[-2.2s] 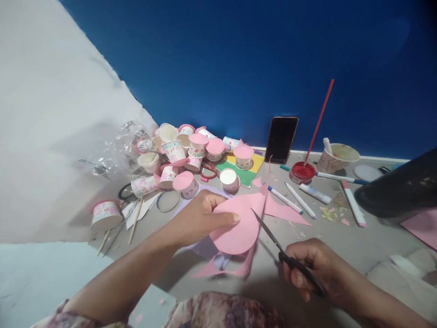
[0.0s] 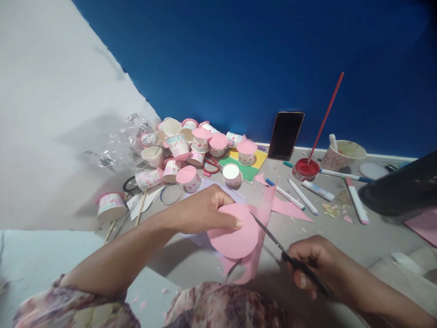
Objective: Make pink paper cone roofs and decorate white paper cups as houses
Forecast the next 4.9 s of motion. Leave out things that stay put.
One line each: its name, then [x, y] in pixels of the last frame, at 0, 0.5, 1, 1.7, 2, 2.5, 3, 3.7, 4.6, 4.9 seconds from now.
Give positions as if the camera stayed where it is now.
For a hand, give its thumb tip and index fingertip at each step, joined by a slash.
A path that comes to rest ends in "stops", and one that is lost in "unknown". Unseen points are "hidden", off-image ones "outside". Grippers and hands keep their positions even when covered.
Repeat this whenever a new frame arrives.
black-handled scissors: [286, 254] [286, 255] [286, 256] [287, 257] [287, 258] [287, 259] [287, 241] [288, 233] stops
pink paper circle: [234, 231] [233, 234] [234, 237] [234, 239] [234, 241] [234, 243] [239, 214] [246, 211] stops
pink paper sheet with curved cutouts: [259, 244] [261, 242] [262, 238] [263, 236] [265, 233] [267, 233] [270, 222] [272, 220] [274, 226] [276, 227]
left hand: [240, 227]/[219, 228] [242, 230]/[221, 230] [243, 234]/[224, 233] [243, 239]/[222, 231] [244, 241]/[226, 235] [243, 242]/[225, 234] [239, 199]/[234, 211] [249, 199]/[244, 212] stops
right hand: [294, 278]/[290, 289] [296, 278]/[291, 292] [303, 283]/[297, 296] [305, 285]/[299, 297] [304, 286]/[301, 299] [298, 284]/[301, 299] [283, 263]/[295, 274] [289, 248]/[300, 267] [290, 254]/[296, 267] [295, 248]/[303, 265]

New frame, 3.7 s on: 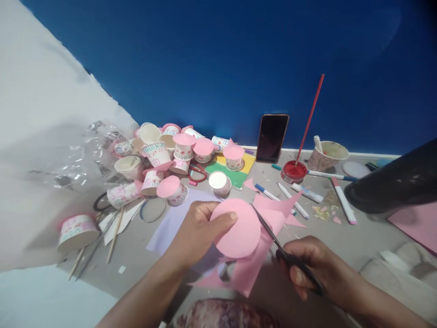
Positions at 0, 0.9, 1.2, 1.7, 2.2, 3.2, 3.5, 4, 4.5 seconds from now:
black-handled scissors: [281, 250] [283, 252] [284, 251] [405, 236] [320, 215] [294, 220] [294, 225] [291, 231] [289, 233]
pink paper circle: [236, 229] [236, 232] [236, 233] [250, 210] [271, 231] [269, 212] [252, 216] stops
pink paper sheet with curved cutouts: [264, 239] [266, 245] [267, 247] [314, 247] [310, 246] [304, 235] stops
left hand: [237, 215]/[233, 229] [237, 217]/[233, 232] [236, 217]/[233, 232] [252, 195]/[253, 202] [275, 223]/[272, 211] [267, 203]/[262, 206] [262, 205]/[248, 203] [262, 209]/[253, 206] [263, 209]/[253, 208]
right hand: [284, 274]/[297, 288] [286, 281]/[293, 288] [290, 274]/[300, 286] outside/[358, 254] [299, 236]/[292, 215] [284, 240]/[291, 247] [304, 244]/[289, 252] [300, 254]/[290, 263] [300, 258]/[291, 265]

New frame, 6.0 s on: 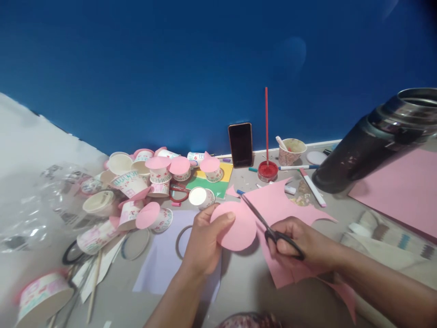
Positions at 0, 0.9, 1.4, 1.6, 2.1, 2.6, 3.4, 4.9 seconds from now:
black-handled scissors: [270, 231] [280, 206] [271, 221] [272, 217] [282, 209] [269, 229] [271, 231] [270, 204]
pink paper circle: [234, 226] [250, 233] [233, 216] [244, 221] [262, 245] [235, 225] [239, 234] [240, 217]
left hand: [237, 213]/[234, 212] [255, 219]/[248, 219] [230, 205]/[227, 197] [242, 209]/[238, 206] [271, 239]/[266, 228] [237, 212]/[234, 209] [244, 220]/[238, 219] [245, 211]/[240, 203]
right hand: [270, 249]/[279, 258] [271, 217]/[271, 222] [266, 242]/[269, 244] [263, 247]/[262, 235] [268, 232]/[271, 222] [273, 245]/[270, 257] [281, 250]/[274, 260] [281, 211]/[285, 220]

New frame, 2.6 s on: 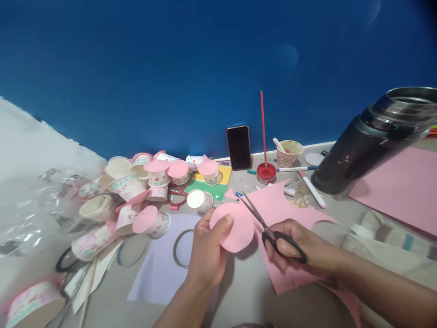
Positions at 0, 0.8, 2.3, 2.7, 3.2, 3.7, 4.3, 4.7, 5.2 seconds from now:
black-handled scissors: [268, 231] [270, 233] [269, 205] [266, 205] [268, 209] [273, 213] [277, 220] [272, 231] [272, 230]
pink paper circle: [233, 227] [237, 236] [239, 219] [240, 218] [241, 220] [234, 225] [231, 218] [233, 224] [235, 229]
left hand: [235, 213]/[232, 211] [241, 221]/[236, 221] [243, 212]/[239, 205] [241, 212]/[237, 201] [239, 211]/[239, 201] [234, 217]/[231, 204] [231, 215]/[226, 199] [234, 218]/[235, 202] [233, 218]/[242, 215]
right hand: [272, 247]/[270, 261] [279, 251]/[274, 263] [281, 213]/[285, 222] [279, 213]/[282, 217] [279, 213]/[279, 212] [267, 222]/[281, 232] [277, 247]/[286, 243] [275, 255]/[279, 255] [274, 260]/[281, 260]

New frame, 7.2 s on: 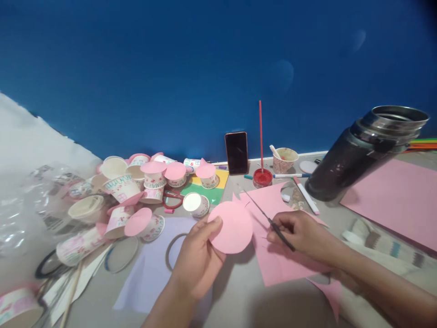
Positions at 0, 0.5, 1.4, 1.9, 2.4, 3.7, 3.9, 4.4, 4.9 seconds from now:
black-handled scissors: [272, 223] [269, 215] [259, 221] [262, 223] [273, 209] stops
pink paper circle: [230, 228] [228, 217] [261, 237] [261, 237] [245, 225] [259, 230] [261, 231] [258, 231] [258, 235]
left hand: [226, 214]/[228, 201] [219, 205]/[221, 190] [257, 225]/[261, 220] [256, 226]/[258, 214] [237, 212]/[243, 205] [271, 256]/[260, 229] [257, 235]/[253, 238] [257, 233]/[243, 221] [255, 232]/[243, 221]
right hand: [266, 233]/[284, 238] [282, 223]/[286, 224] [265, 229]/[270, 231] [268, 232]/[271, 231] [283, 217]/[284, 212] [272, 230]/[272, 237] [268, 231]/[272, 231] [267, 235]/[262, 218] [264, 235]/[266, 239]

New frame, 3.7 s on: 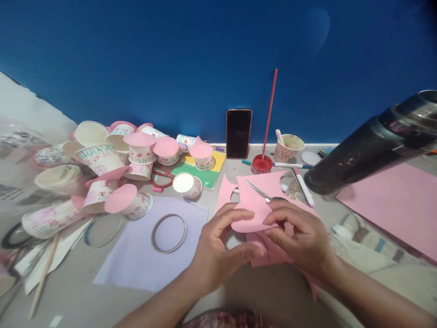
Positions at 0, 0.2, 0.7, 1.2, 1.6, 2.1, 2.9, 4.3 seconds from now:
pink paper circle: [254, 221] [255, 222] [252, 221] [251, 225] [252, 226] [251, 231] [259, 235] [249, 230]
left hand: [265, 250]/[256, 220] [252, 227]/[246, 228] [251, 224]/[238, 210] [249, 222]/[236, 209] [254, 226]/[251, 232] [251, 229]/[246, 241] [257, 238]/[259, 243] [242, 220]/[236, 236]
right hand: [267, 222]/[266, 229] [263, 223]/[267, 223] [260, 226]/[257, 208] [258, 226]/[259, 229] [260, 226]/[267, 236] [257, 231]/[266, 241] [265, 240]/[261, 243] [247, 236]/[254, 242]

